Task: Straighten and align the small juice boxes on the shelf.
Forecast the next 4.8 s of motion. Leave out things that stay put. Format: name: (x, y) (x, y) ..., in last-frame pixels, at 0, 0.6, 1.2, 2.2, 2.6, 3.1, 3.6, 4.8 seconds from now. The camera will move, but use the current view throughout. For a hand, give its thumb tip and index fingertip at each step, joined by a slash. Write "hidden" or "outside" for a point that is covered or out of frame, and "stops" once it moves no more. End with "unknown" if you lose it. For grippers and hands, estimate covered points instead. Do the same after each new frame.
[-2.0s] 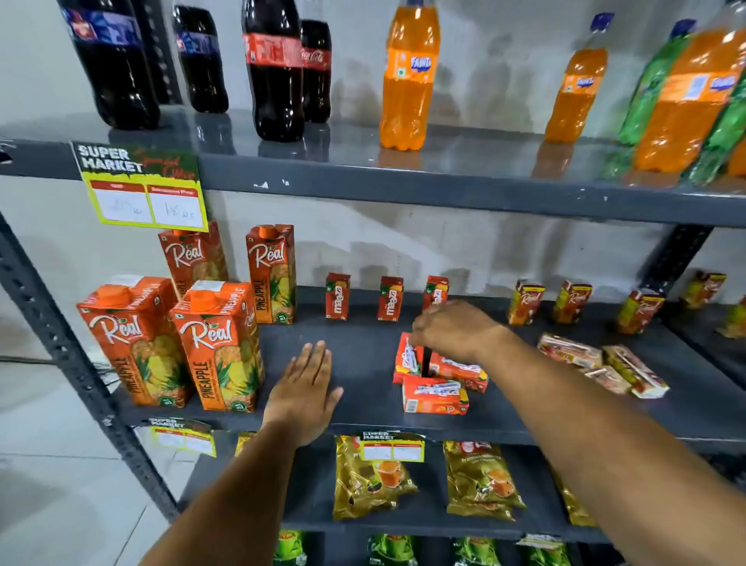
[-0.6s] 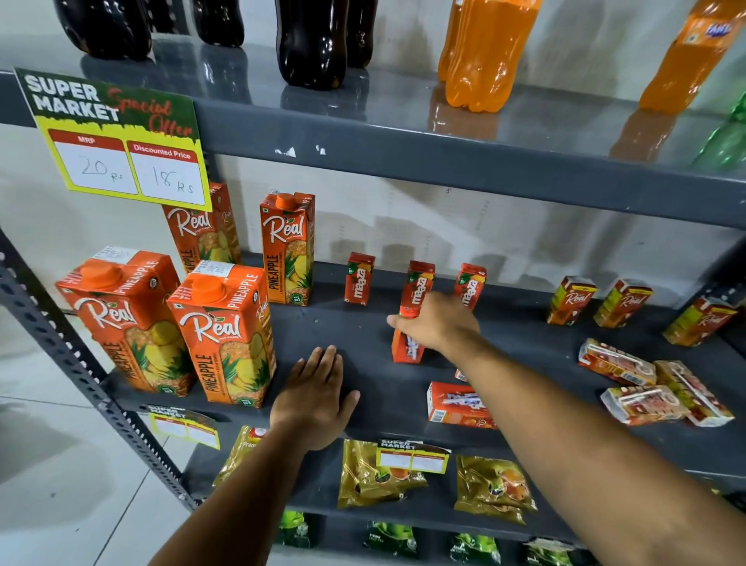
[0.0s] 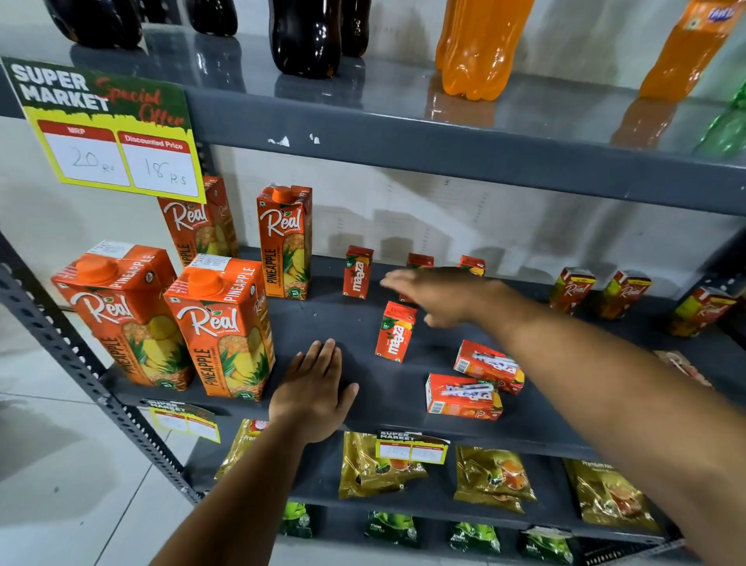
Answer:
small red Maaza juice box: (490, 366) (472, 345) (460, 333) stops
small red Maaza juice box: (463, 397) (463, 397) (463, 397) (456, 396) (510, 376) (514, 353) (509, 348) (512, 346)
left hand: (354, 381)/(337, 340) (347, 385)/(329, 344) (356, 383)/(337, 341) (356, 382)/(337, 341) (356, 379)/(336, 340) (356, 383)/(337, 341) (357, 383)/(337, 342) (565, 432)/(543, 408)
right hand: (424, 318)/(390, 284) (494, 346)/(475, 324) (457, 320)/(449, 309) (469, 423)/(456, 369) (531, 379)/(509, 356) (533, 336)/(500, 320) (499, 312)/(527, 321) (618, 356)/(612, 336)

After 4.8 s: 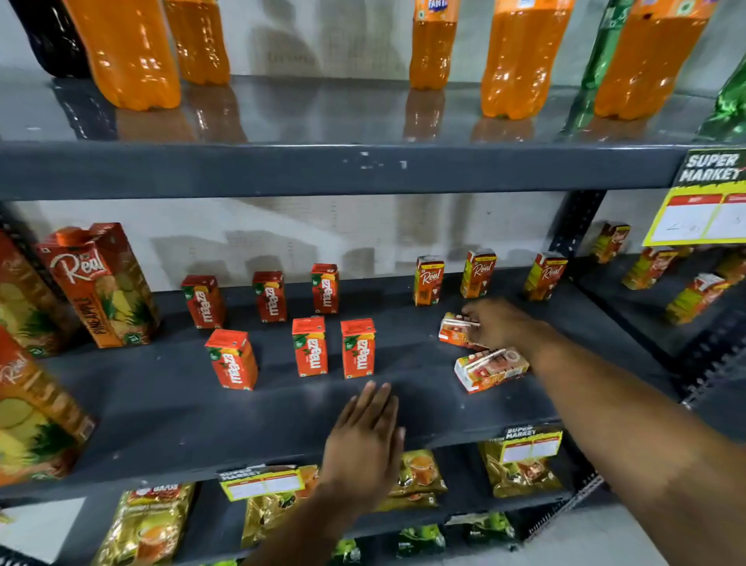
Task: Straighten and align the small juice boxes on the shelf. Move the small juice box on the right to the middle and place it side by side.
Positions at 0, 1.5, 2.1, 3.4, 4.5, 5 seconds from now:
small orange Real juice box: (532, 342) (532, 342) (539, 348) (539, 318) stops
left hand: (402, 426)/(393, 404) (436, 400)/(414, 366) (441, 401)/(414, 367) stops
right hand: (465, 334)/(463, 315) (469, 312)/(437, 300) (510, 333)/(521, 312) (521, 338)/(544, 318) (521, 317)/(533, 294) (513, 343)/(492, 310)

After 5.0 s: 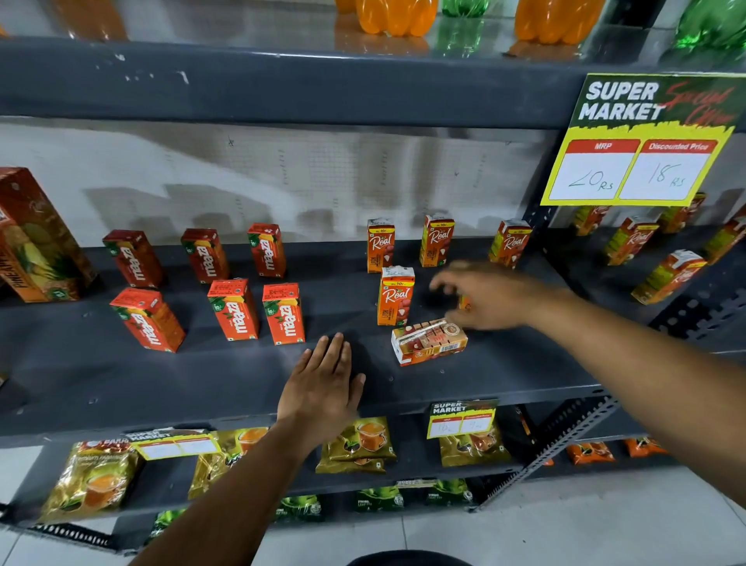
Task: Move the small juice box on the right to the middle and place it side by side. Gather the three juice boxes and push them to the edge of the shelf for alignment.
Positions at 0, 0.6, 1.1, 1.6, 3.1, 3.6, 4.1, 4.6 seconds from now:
small orange Real juice box: (395, 296) (395, 296) (395, 296) (395, 296) (442, 300) (462, 349) (462, 349) (463, 357)
small orange Real juice box: (465, 302) (465, 302) (465, 302) (465, 302) (475, 300) (499, 349) stops
small orange Real juice box: (429, 341) (536, 316) (539, 296) (532, 302) (508, 301) (537, 347) stops
left hand: (362, 374)/(346, 336) (362, 373)/(345, 336) (372, 376)/(354, 338) (365, 375)/(344, 336) (459, 329)/(453, 295) (480, 378)/(473, 345) (485, 384)/(477, 346) (254, 407)/(223, 389)
right hand: (444, 316)/(429, 280) (519, 339)/(543, 305) (524, 304)/(570, 286) (546, 297)/(518, 278) (482, 332)/(489, 295) (507, 382)/(511, 346) (508, 385)/(506, 342) (562, 491)/(545, 470)

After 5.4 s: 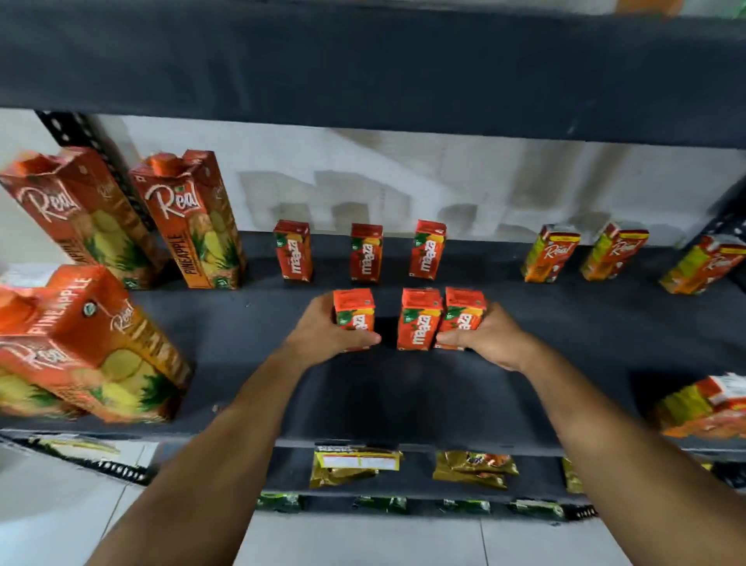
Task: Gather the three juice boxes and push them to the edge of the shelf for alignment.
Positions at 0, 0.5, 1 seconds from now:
small red Maaza juice box: (354, 317) (362, 355) (346, 389)
small red Maaza juice box: (418, 319) (403, 357) (390, 394)
small red Maaza juice box: (462, 316) (445, 357) (437, 394)
left hand: (375, 342)/(365, 312) (384, 388)/(378, 353) (368, 424)/(368, 389)
right hand: (441, 346)/(439, 317) (403, 395)/(414, 349) (395, 431)/(407, 386)

